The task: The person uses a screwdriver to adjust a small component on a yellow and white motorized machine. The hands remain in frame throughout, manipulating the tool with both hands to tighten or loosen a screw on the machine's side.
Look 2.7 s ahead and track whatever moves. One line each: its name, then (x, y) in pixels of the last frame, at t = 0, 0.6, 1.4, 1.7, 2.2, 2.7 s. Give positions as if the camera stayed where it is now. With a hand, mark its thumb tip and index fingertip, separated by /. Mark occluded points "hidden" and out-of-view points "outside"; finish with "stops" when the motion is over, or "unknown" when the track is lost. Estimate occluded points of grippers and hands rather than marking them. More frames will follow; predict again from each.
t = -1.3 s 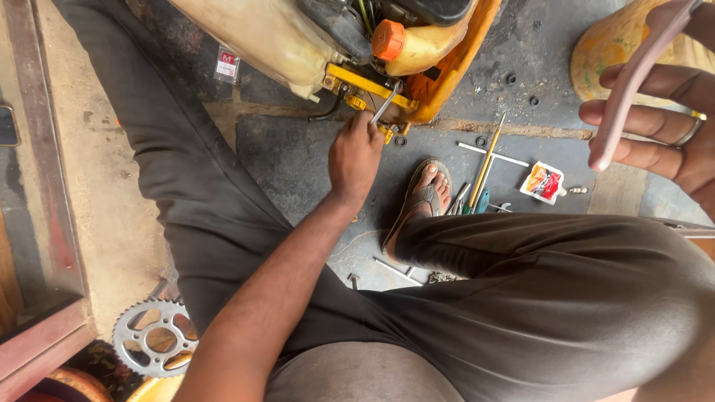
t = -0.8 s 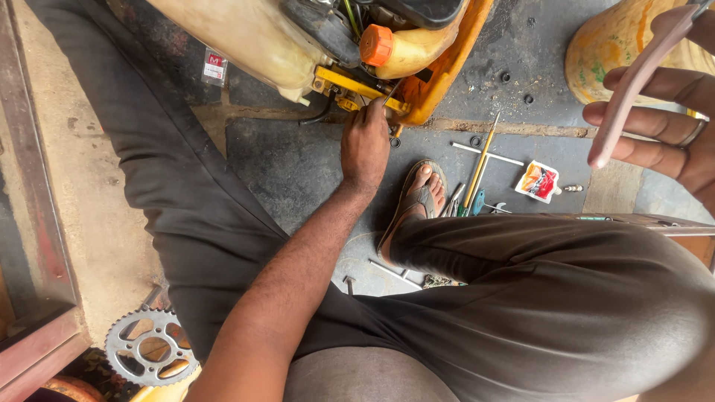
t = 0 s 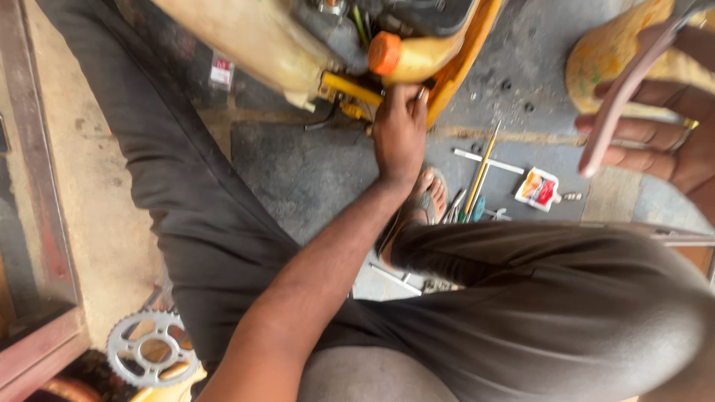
small metal wrench: (421, 94) (397, 101) (394, 114) (393, 109) (411, 101) (390, 109)
pink-handled pliers: (632, 76) (645, 73) (648, 76) (649, 74) (641, 77) (649, 79)
left hand: (424, 96)/(415, 92) (394, 112)/(388, 107) (388, 132)/(384, 126) (385, 126)/(382, 120) (414, 105)/(408, 99) (380, 130)/(375, 128)
right hand: (673, 76)/(630, 81) (690, 70)/(622, 106) (693, 72)/(628, 107) (697, 71)/(631, 104) (702, 70)/(627, 107) (695, 73)/(632, 101)

